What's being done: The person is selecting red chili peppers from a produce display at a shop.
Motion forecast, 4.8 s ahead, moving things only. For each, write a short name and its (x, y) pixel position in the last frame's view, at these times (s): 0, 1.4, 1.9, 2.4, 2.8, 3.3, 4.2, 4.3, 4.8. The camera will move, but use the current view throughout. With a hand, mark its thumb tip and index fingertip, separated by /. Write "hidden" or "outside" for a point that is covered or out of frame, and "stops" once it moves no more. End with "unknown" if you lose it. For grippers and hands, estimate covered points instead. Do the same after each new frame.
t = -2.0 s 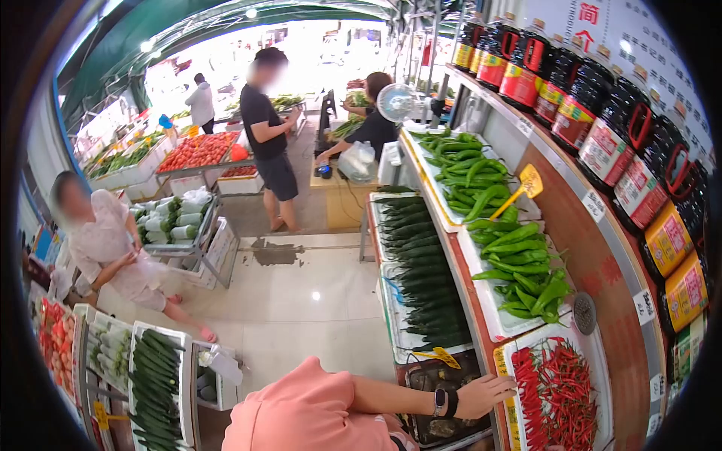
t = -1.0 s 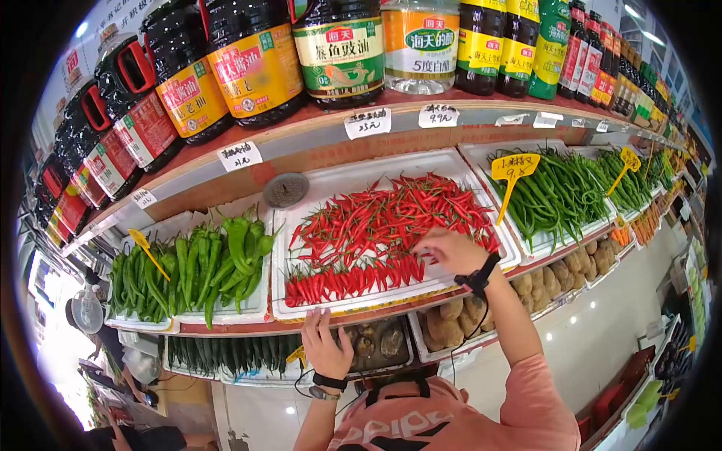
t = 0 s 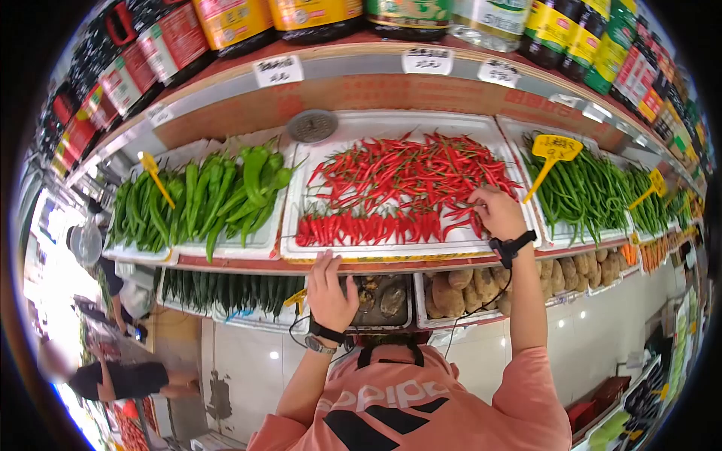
right hand: (479, 208)/(475, 200) (470, 227)/(470, 222) (476, 195)/(475, 193) (426, 207)/(422, 204) (420, 218)/(416, 210) (478, 208)/(476, 194) (460, 200)/(462, 201) (456, 206)/(458, 207) (442, 208)/(449, 209)

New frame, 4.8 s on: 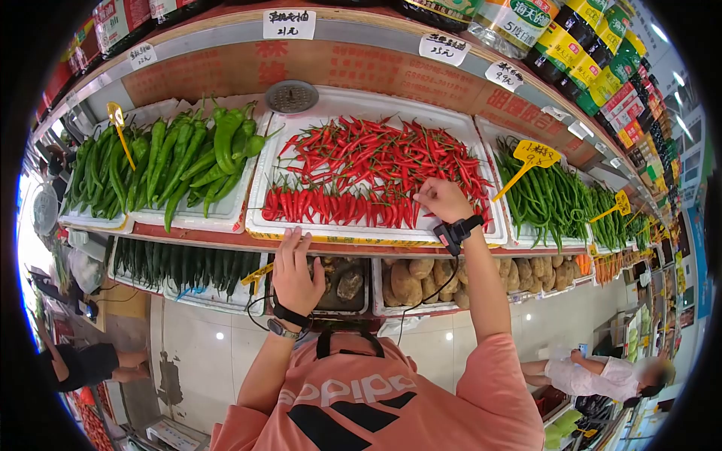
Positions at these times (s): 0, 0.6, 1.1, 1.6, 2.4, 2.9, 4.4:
small red chili pepper: hidden (437, 213) (436, 211) (405, 187) (407, 183) hidden hidden
right hand: (416, 196)/(422, 197) (444, 217)/(447, 204) (449, 212)/(449, 194) (406, 201)/(405, 176) (408, 189)/(409, 178) (453, 206)/(451, 198) (453, 210)/(456, 205)

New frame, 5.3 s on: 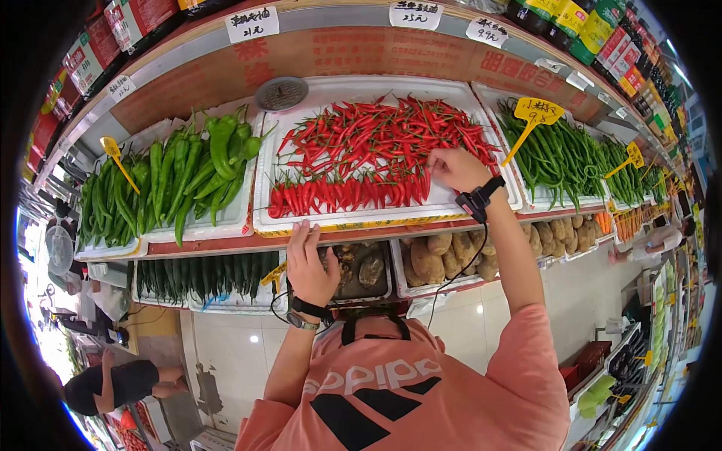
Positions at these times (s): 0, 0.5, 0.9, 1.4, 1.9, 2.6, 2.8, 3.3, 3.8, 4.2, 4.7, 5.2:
right hand: (433, 172)/(434, 169) (430, 186)/(439, 182) (430, 191)/(436, 189) (427, 166)/(425, 158) (443, 176)/(444, 166) (428, 169)/(423, 163) (423, 166)/(427, 161) (417, 163)/(421, 158) (418, 162)/(423, 150) (431, 155)/(432, 140) (447, 185)/(448, 174) (432, 187)/(438, 174)

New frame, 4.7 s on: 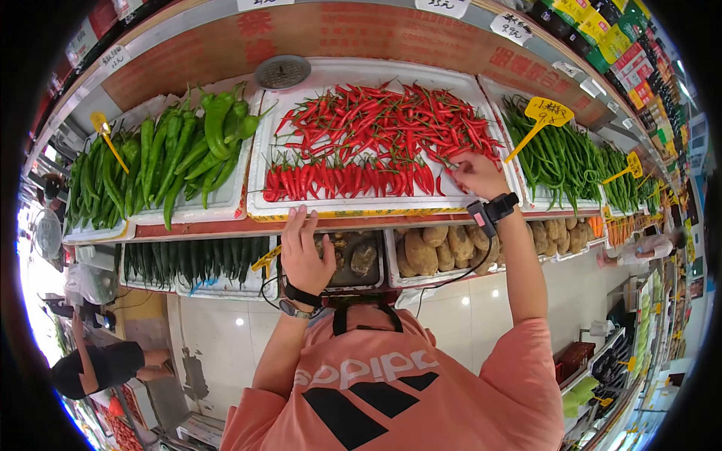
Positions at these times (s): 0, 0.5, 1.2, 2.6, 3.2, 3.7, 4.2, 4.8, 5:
right hand: (450, 177)/(450, 166) (434, 178)/(441, 165) (444, 170)/(449, 161) (437, 185)/(443, 175) (457, 181)/(457, 171) (477, 176)/(486, 171) (497, 169)/(504, 162) (445, 174)/(453, 169) (448, 171)/(453, 169)

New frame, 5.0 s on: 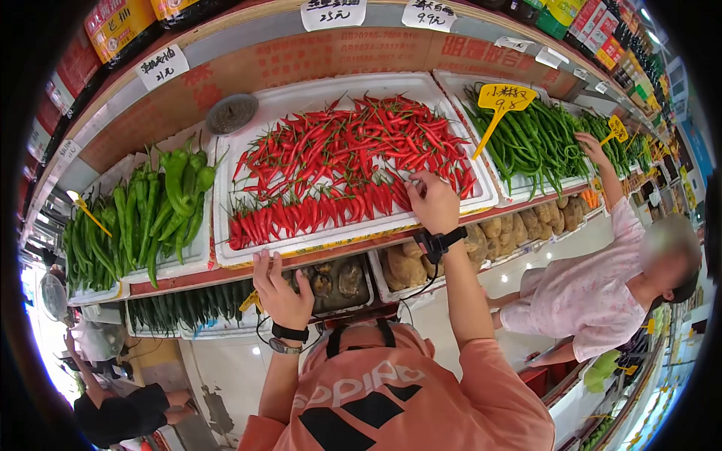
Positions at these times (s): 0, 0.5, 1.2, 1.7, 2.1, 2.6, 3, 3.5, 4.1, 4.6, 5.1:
small red chili pepper: hidden hidden hidden (441, 163) (419, 187) (421, 192) (418, 192) (421, 194) (421, 194) (421, 194) hidden
right hand: (408, 184)/(414, 180) (411, 191)/(415, 183) (441, 181)/(449, 167) (452, 162)/(458, 163) (426, 176)/(436, 178) (423, 177)/(429, 175) (413, 199)/(411, 182) (453, 180)/(454, 164) (469, 189)/(470, 180) (475, 184)/(471, 176) (433, 184)/(435, 185)

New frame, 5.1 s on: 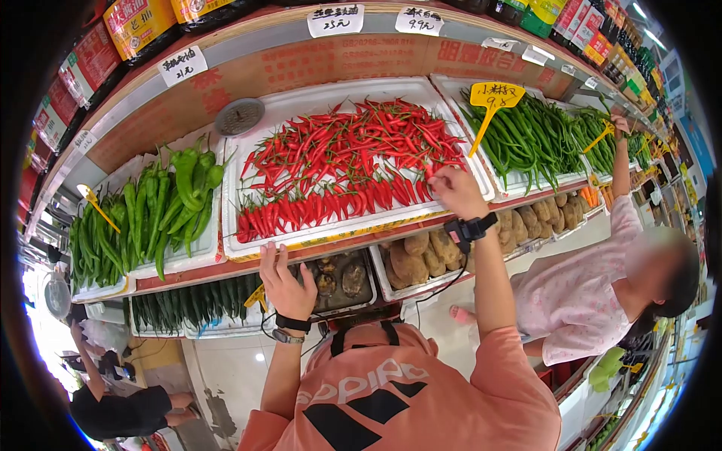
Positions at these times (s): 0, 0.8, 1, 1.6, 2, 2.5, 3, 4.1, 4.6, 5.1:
small red chili pepper: hidden hidden hidden (459, 172) (441, 181) (438, 182) (439, 173) hidden hidden hidden
right hand: (430, 179)/(432, 181) (429, 193)/(443, 187) (430, 196)/(440, 191) (451, 158)/(452, 156) (438, 170)/(441, 166) (442, 188)/(438, 179) (445, 186)/(446, 182) (437, 188)/(438, 180) (441, 183)/(433, 175) (444, 162)/(446, 162)

